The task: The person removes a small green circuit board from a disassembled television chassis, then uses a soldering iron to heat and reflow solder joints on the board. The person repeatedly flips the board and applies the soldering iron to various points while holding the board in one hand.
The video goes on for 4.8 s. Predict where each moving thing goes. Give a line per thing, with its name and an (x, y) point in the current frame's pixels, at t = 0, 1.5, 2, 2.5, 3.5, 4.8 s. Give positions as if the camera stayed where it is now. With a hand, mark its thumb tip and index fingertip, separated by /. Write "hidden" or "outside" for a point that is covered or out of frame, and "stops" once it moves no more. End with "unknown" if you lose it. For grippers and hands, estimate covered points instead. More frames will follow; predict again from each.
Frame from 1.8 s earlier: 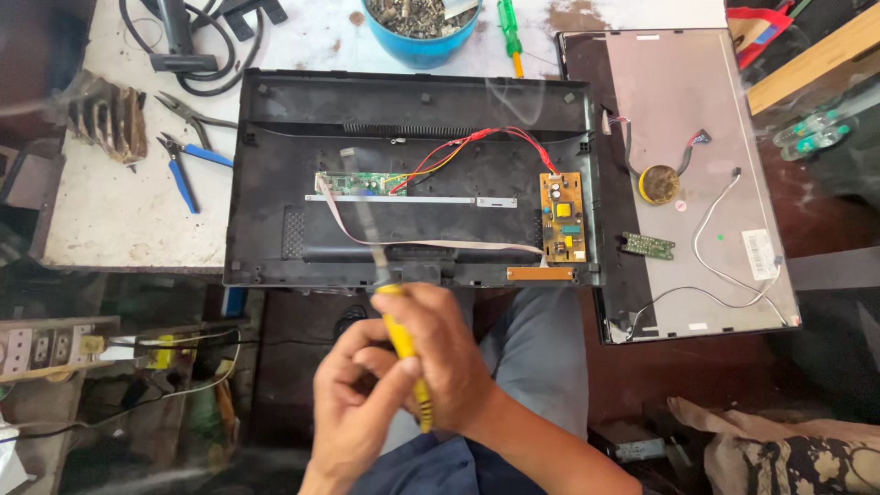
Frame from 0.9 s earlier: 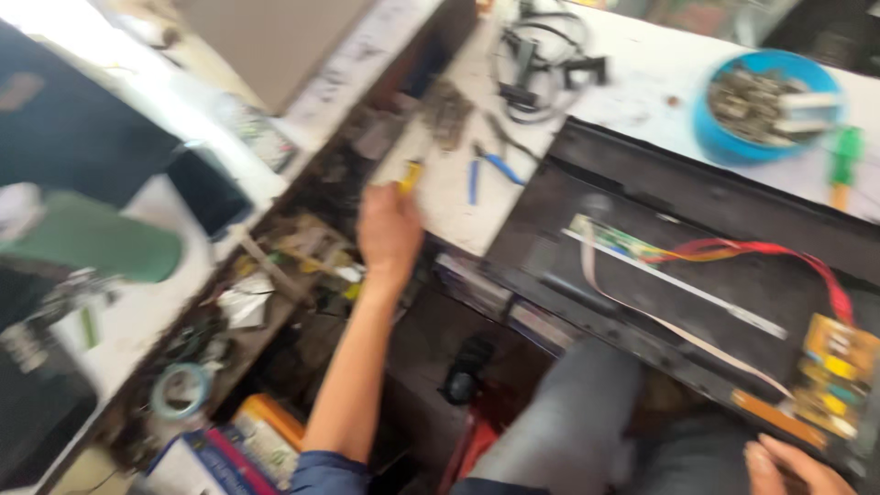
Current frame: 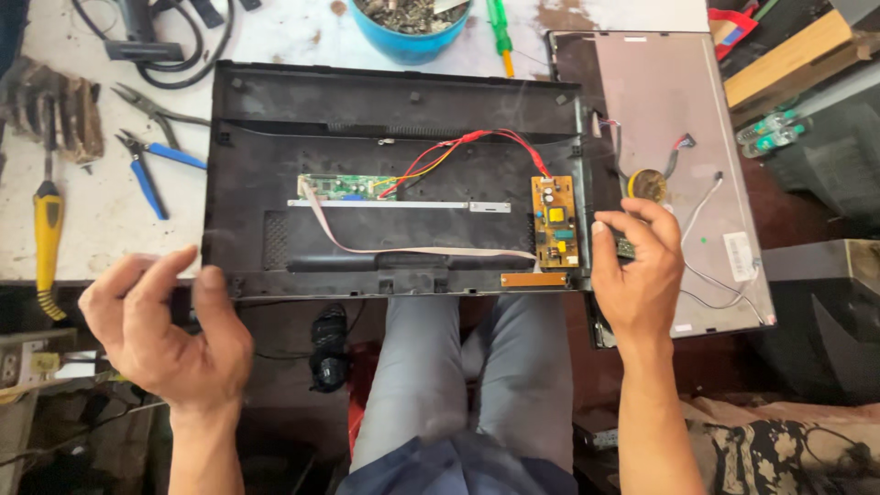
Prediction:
red and yellow wire bundle: (469, 138) (488, 114) (479, 130) (482, 124) (497, 138) (497, 138)
left hand: (197, 274)/(182, 260) (423, 157)/(421, 153) (421, 156)/(431, 140) (421, 158)/(426, 148) (246, 270)/(235, 267) outside
right hand: (601, 230)/(604, 218) (544, 130)/(532, 105) (541, 136)/(527, 128) (535, 143)/(534, 125) (655, 175)/(663, 160) (468, 284)/(465, 277)

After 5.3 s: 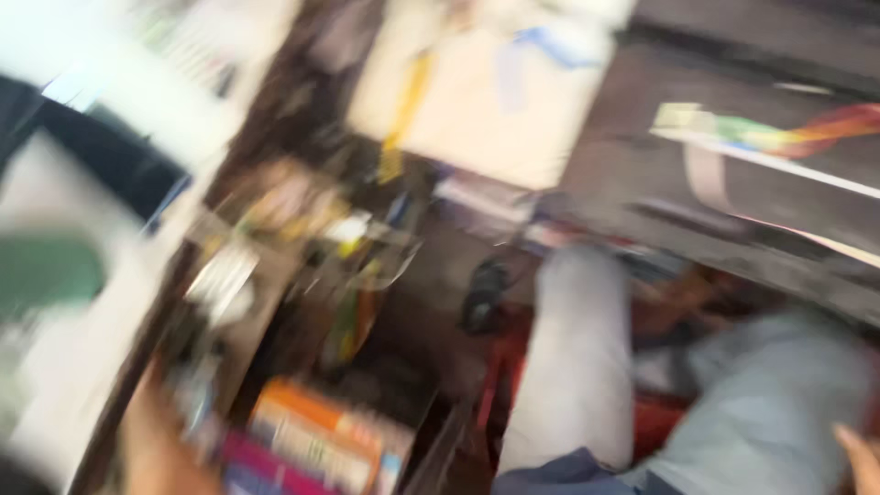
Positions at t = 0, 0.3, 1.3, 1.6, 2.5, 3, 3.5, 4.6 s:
small green circuit board with yellow component side: hidden hidden (240, 311) (509, 331) (682, 349) (631, 324) (618, 323) (629, 316)
left hand: (181, 188)/(158, 167) (255, 167)/(233, 156) (217, 343)/(223, 314) (452, 338)/(473, 323) (662, 391)/(665, 346) (582, 318)/(607, 308) (565, 315)/(595, 309) (571, 302)/(604, 297)
right hand: (785, 398)/(788, 383) (832, 434)/(842, 453) (699, 309)/(702, 298) (635, 354)/(629, 308) (728, 360)/(690, 303) (663, 313)/(634, 302) (651, 312)/(625, 295) (684, 297)/(643, 297)

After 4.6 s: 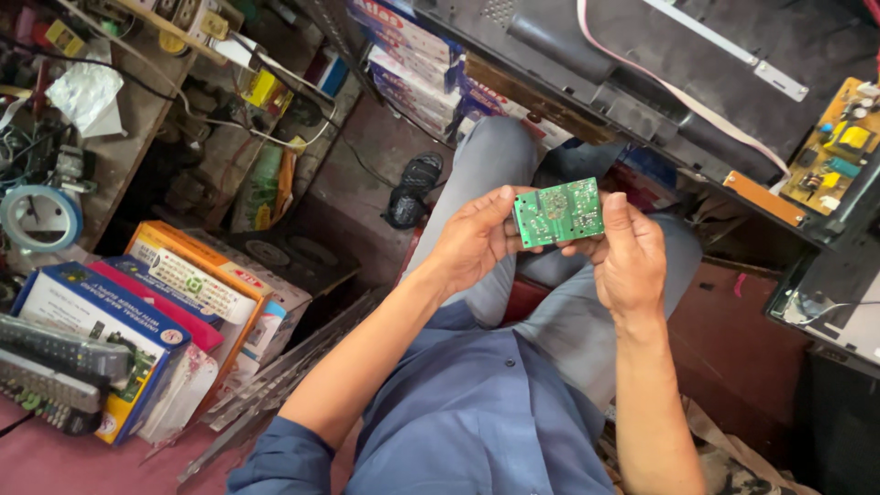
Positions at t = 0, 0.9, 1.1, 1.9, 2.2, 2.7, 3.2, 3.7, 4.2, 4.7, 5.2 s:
yellow soldering iron: outside outside outside outside outside outside outside outside outside outside (633, 59)
small green circuit board with yellow component side: (558, 213) (567, 215) (568, 215) (564, 214) (558, 215) (526, 219) (519, 218) (464, 195) (340, 171) (291, 130) (341, 102)
left hand: (506, 187)/(542, 193) (516, 197)/(546, 195) (517, 198)/(547, 195) (512, 196)/(544, 195) (506, 231)/(529, 204) (495, 268)/(498, 217) (494, 271)/(495, 217) (409, 200)/(449, 196) (296, 200)/(330, 180) (316, 183)/(286, 147) (358, 158)/(334, 120)
right hand: (615, 198)/(578, 195) (613, 205)/(585, 201) (615, 206)/(586, 201) (609, 205)/(583, 195) (596, 206)/(578, 187) (567, 217)/(552, 191) (557, 207)/(540, 180) (491, 174)/(487, 152) (344, 0)/outside outside (684, 76)/(630, 67)

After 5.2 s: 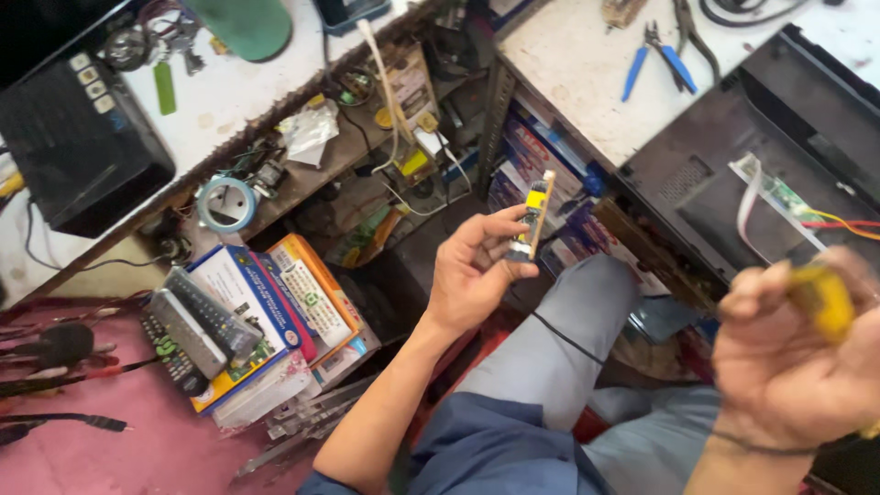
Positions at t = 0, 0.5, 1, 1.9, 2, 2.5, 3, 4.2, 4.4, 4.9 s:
yellow soldering iron: (818, 292) (687, 382) (689, 370) (694, 378) (696, 381) (701, 390) (691, 385) (715, 333) (702, 314) (722, 314)
small green circuit board with yellow component side: (533, 217) (595, 252) (603, 266) (608, 278) (608, 277) (614, 274) (623, 258) (597, 271) (603, 276) (617, 305)
left hand: (526, 263)/(523, 229) (556, 279)/(568, 258) (558, 285)/(570, 274) (567, 288)/(578, 274) (569, 289)/(579, 274) (574, 292)/(581, 275) (583, 279)/(590, 271) (595, 292)/(606, 253) (594, 295)/(606, 262) (567, 292)/(613, 292)
right hand: (863, 323)/(807, 291) (706, 385)/(690, 374) (712, 367)/(693, 378) (714, 376)/(702, 382) (715, 379)/(703, 391) (724, 389)/(704, 403) (707, 376)/(686, 380) (652, 363)/(684, 322) (602, 330)/(670, 294) (634, 348)/(682, 311)

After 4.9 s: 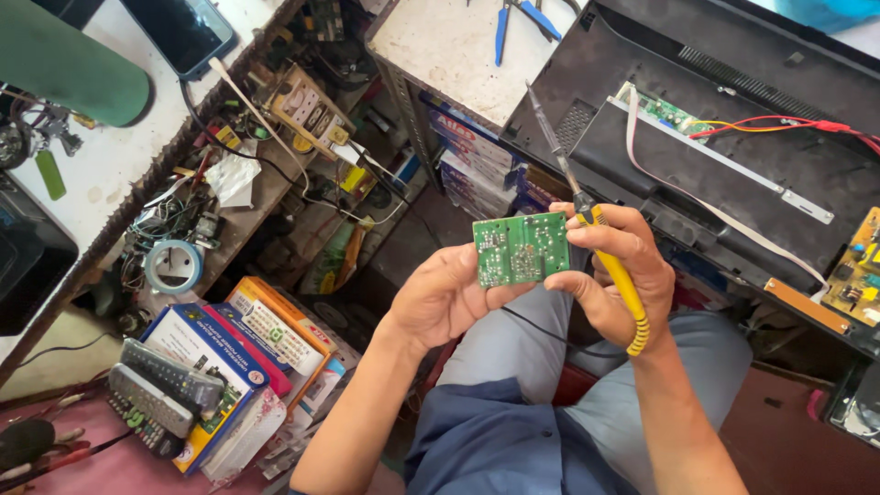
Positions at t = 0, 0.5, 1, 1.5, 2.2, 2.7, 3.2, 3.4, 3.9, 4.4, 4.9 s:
yellow soldering iron: (597, 230) (601, 236) (614, 236) (608, 248) (673, 317) (623, 308) (606, 294) (590, 261) (572, 164) (560, 130) (559, 133)
small green circuit board with yellow component side: (521, 249) (551, 253) (572, 273) (558, 276) (469, 229) (473, 226) (472, 216) (457, 181) (470, 79) (481, 54) (477, 58)
left hand: (470, 250)/(522, 238) (531, 308)/(540, 244) (571, 334)/(541, 252) (550, 337)/(536, 262) (426, 243)/(475, 213) (433, 244)/(477, 213) (437, 234)/(475, 206) (425, 200)/(462, 170) (442, 92)/(467, 78) (452, 66)/(478, 55) (449, 68)/(477, 57)
right hand: (545, 286)/(575, 237) (555, 269)/(582, 240) (575, 282)/(614, 238) (560, 279)/(601, 245) (704, 329)/(677, 304) (654, 309)/(619, 302) (626, 285)/(599, 291) (610, 257)/(586, 260) (592, 165)/(574, 158) (568, 132)/(563, 117) (568, 132)/(564, 121)

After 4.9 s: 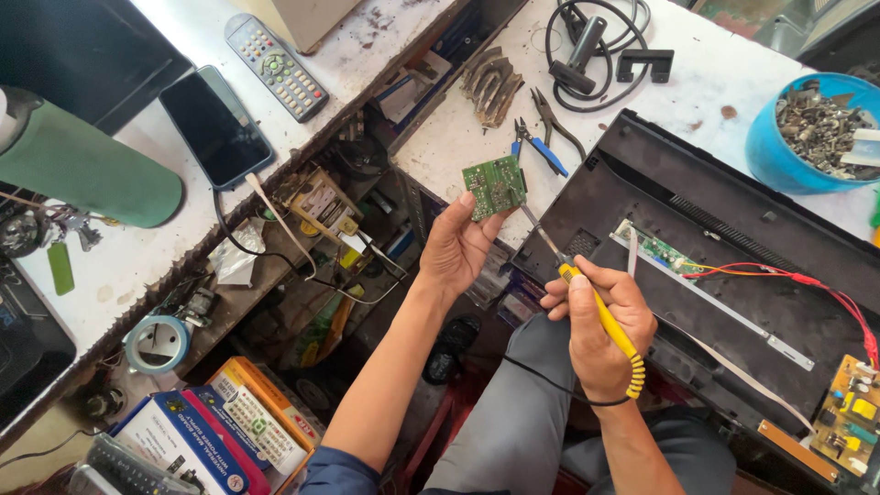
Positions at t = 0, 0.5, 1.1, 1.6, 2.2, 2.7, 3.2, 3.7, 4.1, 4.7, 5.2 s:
yellow soldering iron: (572, 276) (576, 279) (568, 281) (567, 281) (569, 283) (548, 303) (485, 280) (524, 266) (529, 314) (582, 356) (602, 376)
small green circuit board with yellow component side: (494, 187) (497, 191) (498, 192) (497, 191) (492, 191) (464, 195) (413, 222) (477, 254) (495, 278) (482, 292) (475, 298)
left hand: (467, 195)/(493, 184) (472, 201)/(494, 188) (474, 201)/(498, 186) (474, 200)/(496, 186) (467, 202)/(490, 186) (446, 212)/(460, 190) (429, 258)/(389, 212) (488, 300)/(458, 241) (481, 273)/(490, 255) (472, 282)/(488, 262) (467, 292)/(486, 270)
right hand: (582, 279)/(577, 264) (587, 281)/(578, 269) (578, 286)/(574, 270) (575, 286)/(571, 269) (563, 285)/(575, 266) (528, 309)/(547, 288) (466, 292)/(482, 264) (506, 285)/(519, 269) (496, 326)/(522, 321) (568, 379)/(578, 354) (628, 384)/(607, 364)

